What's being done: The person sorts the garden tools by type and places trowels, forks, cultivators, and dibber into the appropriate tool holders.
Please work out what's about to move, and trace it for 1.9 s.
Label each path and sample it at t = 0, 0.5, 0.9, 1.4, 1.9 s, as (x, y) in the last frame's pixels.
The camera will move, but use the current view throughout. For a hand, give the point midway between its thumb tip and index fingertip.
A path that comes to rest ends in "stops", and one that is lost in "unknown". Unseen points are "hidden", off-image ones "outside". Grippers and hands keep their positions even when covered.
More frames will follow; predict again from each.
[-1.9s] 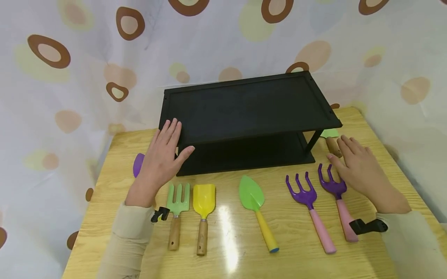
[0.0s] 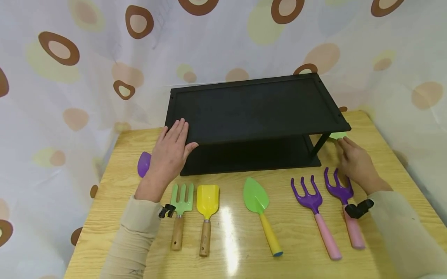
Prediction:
light green trowel with wooden handle: (340, 138) (347, 133) (355, 122) (362, 110) (352, 97)
right hand: (341, 146) (348, 140) (356, 130) (362, 120) (353, 107)

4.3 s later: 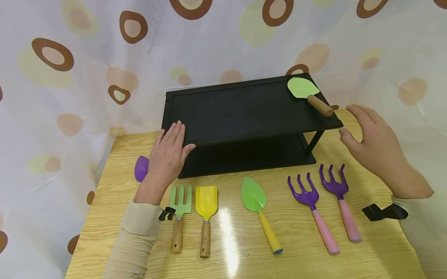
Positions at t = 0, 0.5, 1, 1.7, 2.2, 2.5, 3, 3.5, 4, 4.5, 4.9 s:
purple cultivator with pink handle: (341, 199) (341, 199) (341, 199) (341, 199) (341, 199) (341, 199) (344, 198) (345, 192) (334, 188) (317, 178) (308, 165)
right hand: (345, 118) (351, 141) (351, 160) (346, 192) (339, 206) (340, 209) (345, 207) (348, 203) (339, 200) (324, 190) (314, 176)

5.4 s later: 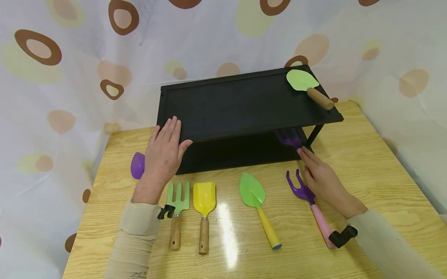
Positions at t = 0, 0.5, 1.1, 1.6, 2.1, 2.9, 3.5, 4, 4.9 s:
purple cultivator with pink handle: (300, 149) (294, 138) (290, 132) hidden hidden (289, 133) stops
right hand: (303, 159) (298, 148) (292, 140) (290, 138) (289, 138) (303, 149) (322, 163) (324, 187) (314, 216)

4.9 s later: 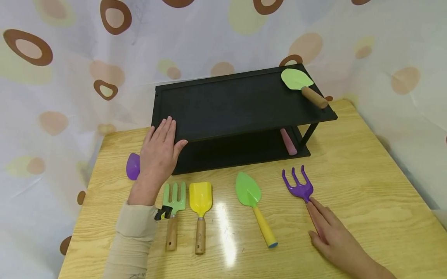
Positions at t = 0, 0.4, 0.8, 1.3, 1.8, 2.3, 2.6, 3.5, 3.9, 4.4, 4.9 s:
purple cultivator with pink handle: (308, 201) (309, 201) (311, 200) (308, 197) (298, 191) (288, 180) (284, 170) (266, 146) (260, 140) (256, 135) (255, 135)
right hand: (310, 214) (314, 209) (315, 209) (314, 207) (305, 202) (296, 191) (292, 181) (273, 154) (267, 149) (259, 144) (255, 141)

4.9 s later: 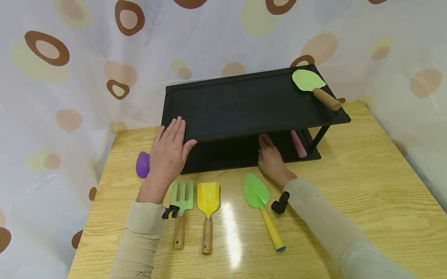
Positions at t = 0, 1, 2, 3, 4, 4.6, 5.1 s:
green trowel with yellow handle: (263, 209) (263, 209) (263, 209) (263, 209) (264, 209) (280, 196) (290, 185)
right hand: (264, 143) (279, 159) (279, 209) (274, 220) (273, 217) (291, 206) (303, 197)

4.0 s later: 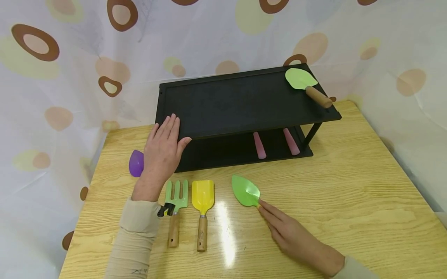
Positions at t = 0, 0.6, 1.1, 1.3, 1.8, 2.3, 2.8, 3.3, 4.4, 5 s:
green trowel with yellow handle: (258, 205) (274, 192) (284, 180) (287, 174) (293, 157) (288, 128) (282, 115) (277, 100) (269, 93) (268, 93)
right hand: (267, 213) (284, 201) (296, 192) (300, 186) (307, 170) (299, 142) (289, 125) (281, 109) (269, 103) (278, 100)

